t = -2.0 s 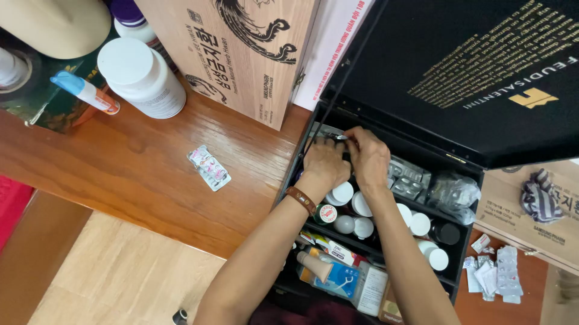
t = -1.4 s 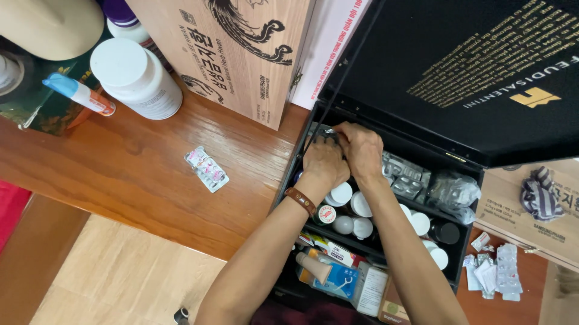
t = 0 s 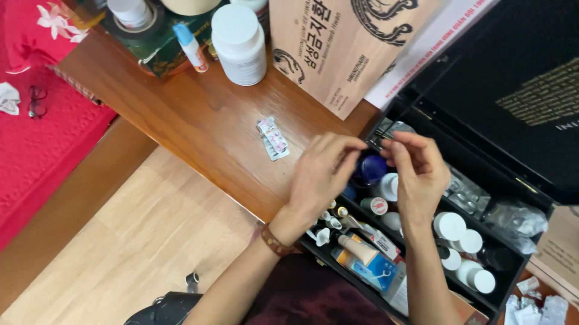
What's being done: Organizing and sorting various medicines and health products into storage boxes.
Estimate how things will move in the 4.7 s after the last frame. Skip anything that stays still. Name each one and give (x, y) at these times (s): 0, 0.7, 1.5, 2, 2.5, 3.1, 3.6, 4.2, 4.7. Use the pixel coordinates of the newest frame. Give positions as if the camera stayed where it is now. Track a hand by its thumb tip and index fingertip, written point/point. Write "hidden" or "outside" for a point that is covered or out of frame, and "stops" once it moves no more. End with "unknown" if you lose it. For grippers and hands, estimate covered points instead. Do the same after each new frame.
pink pill blister pack bundle: (272, 138) (277, 137) (368, 171) (490, 199) (500, 194) (477, 181) (533, 198) (511, 196) (509, 187)
silver foil blister pack with blue print: hidden hidden hidden hidden hidden hidden (483, 164) (474, 162) (475, 177)
left hand: (356, 153)/(359, 144) (280, 140)/(264, 124) (374, 164)/(364, 140) (451, 159)/(461, 144) (426, 132)/(433, 126) (428, 128)/(434, 124) (470, 152)/(470, 142) (457, 152)/(462, 136) (458, 165)/(474, 142)
right hand: (398, 143)/(399, 135) (328, 168)/(326, 160) (387, 187)/(393, 166) (506, 208)/(522, 204) (526, 203)/(539, 200) (494, 184)/(506, 183) (551, 205)/(564, 206) (532, 206)/(551, 206) (532, 196)/(546, 190)

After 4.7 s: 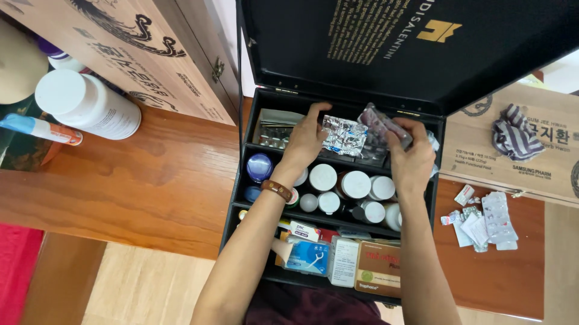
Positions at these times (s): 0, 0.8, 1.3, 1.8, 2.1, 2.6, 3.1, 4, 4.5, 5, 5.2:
pink pill blister pack bundle: (385, 126) (383, 139) hidden hidden hidden hidden hidden hidden hidden hidden hidden
pile of loose blister packs and sachets: (482, 220) (482, 220) (482, 220) (482, 220) (482, 220) (482, 220) (482, 220) (479, 223) (462, 223) stops
left hand: (325, 133)/(326, 105) (350, 147)/(342, 148) (350, 152)/(346, 146) (352, 151)/(352, 137) (355, 153)/(354, 138) (358, 156)/(362, 137) (392, 230)/(400, 204) (517, 282)/(550, 271) (530, 268)/(558, 248) (543, 247)/(555, 226) (539, 233)/(556, 212)
right hand: (388, 134)/(397, 122) (390, 145)/(397, 137) (384, 150)/(378, 133) (373, 146)/(370, 146) (368, 151)/(368, 153) (445, 195)/(450, 178) (416, 196)/(429, 177) (493, 232)/(521, 220) (558, 224)/(566, 203) (557, 156)/outside (536, 169)/(540, 153)

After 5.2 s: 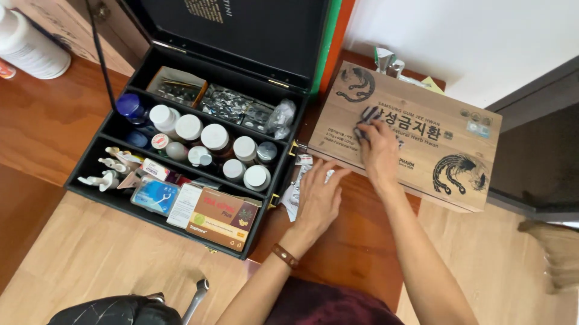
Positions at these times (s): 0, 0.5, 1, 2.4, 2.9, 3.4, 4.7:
striped cloth: (370, 124) (331, 213) (343, 233) (343, 233) (343, 233) (343, 233) (347, 220)
hinged wooden box with Korean lettering: (405, 134) (405, 134) (405, 134) (402, 112) (400, 108) (394, 116) (394, 116)
left hand: (337, 191)/(347, 170) (328, 169)/(336, 152) (350, 187)/(358, 177) (418, 75)/(444, 31) (406, 78)/(433, 38) (317, 190)/(331, 170) (319, 219)/(303, 190)
right hand: (363, 140)/(364, 124) (338, 211)/(334, 199) (380, 189)/(380, 186) (371, 169)/(371, 155) (373, 167)/(372, 156) (370, 196)/(369, 188) (339, 229)/(342, 217)

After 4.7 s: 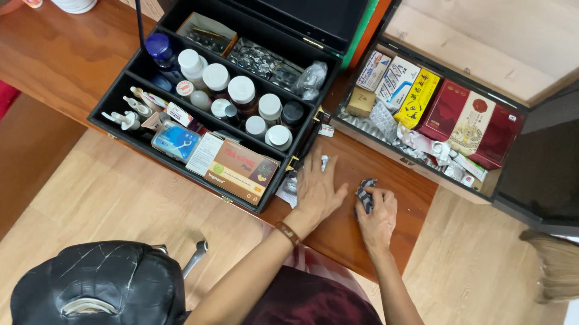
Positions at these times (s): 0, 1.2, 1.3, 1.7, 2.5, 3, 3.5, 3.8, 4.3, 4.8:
striped cloth: (366, 196) (354, 169) (345, 166) (298, 163) (251, 165) stops
left hand: (344, 187)/(334, 155) (332, 180)/(336, 147) (330, 178)/(332, 141) (282, 163)/(289, 138) (346, 158)/(355, 140) (403, 158)/(410, 146) (399, 139)/(399, 114) (402, 135)/(401, 114) (453, 136)/(444, 122) (452, 135)/(442, 114)
right hand: (361, 202)/(366, 190) (347, 164)/(354, 157) (354, 163)/(347, 152) (327, 169)/(329, 159) (354, 178)/(356, 169) (483, 180)/(484, 172) (436, 166)/(440, 150) (458, 172)/(463, 157) (499, 170)/(524, 151) (501, 161)/(534, 139)

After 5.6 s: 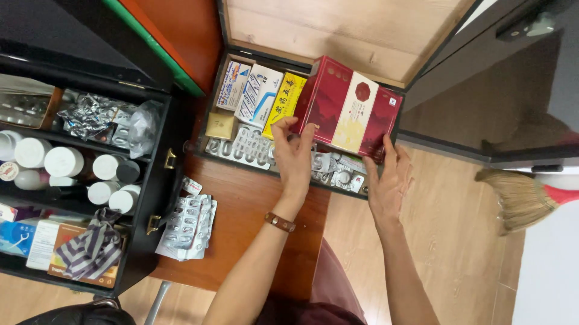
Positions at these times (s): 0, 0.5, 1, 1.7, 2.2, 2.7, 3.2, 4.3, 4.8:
red gift box with cream band: (351, 110) (310, 209) (268, 259) (247, 281) (240, 272) stops
yellow medicine box: (284, 104) (284, 104) (284, 104) (284, 104) (284, 104) (289, 102) (297, 108) (227, 293) (220, 297)
left hand: (311, 127)/(298, 120) (232, 234)/(231, 207) (226, 269)/(205, 254) (221, 253)/(210, 237) (240, 172)/(219, 136) (246, 170)/(228, 135) (246, 173)/(231, 139) (204, 240)/(203, 218) (211, 171)/(190, 137)
right hand: (366, 160)/(387, 137) (356, 214)/(373, 190) (303, 263)/(314, 248) (277, 264)/(279, 257) (278, 156)/(284, 141) (259, 119)/(299, 91) (276, 123)/(309, 99) (239, 311)/(221, 269) (231, 174)/(239, 150)

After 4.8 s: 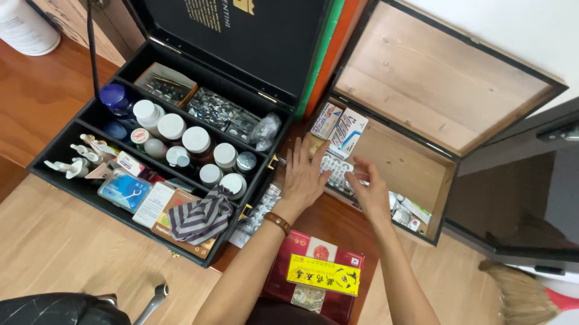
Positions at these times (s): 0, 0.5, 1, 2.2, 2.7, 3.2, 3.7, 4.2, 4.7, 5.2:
white medicine box with blue stripe: (347, 133) (350, 127) (362, 135) (329, 258) (329, 265) stops
small white box with blue and orange print: (327, 120) (327, 120) (327, 120) (327, 120) (327, 120) (328, 119) (339, 123) (350, 215) (322, 299) (321, 303)
left hand: (329, 172)/(326, 140) (330, 175)/(328, 147) (332, 177)/(329, 149) (333, 179)/(331, 151) (333, 176)/(330, 147) (332, 173)/(331, 148) (329, 168)/(331, 150) (322, 195)/(323, 173) (303, 239)/(309, 227) (308, 271)/(310, 245)
right hand: (345, 177)/(352, 162) (328, 130)/(365, 120) (351, 137)/(382, 124) (335, 284)/(330, 241) (339, 183)/(339, 171) (328, 119)/(343, 120) (342, 119)/(349, 122) (361, 212)/(361, 201) (322, 299)/(322, 282) (317, 299)/(341, 272)

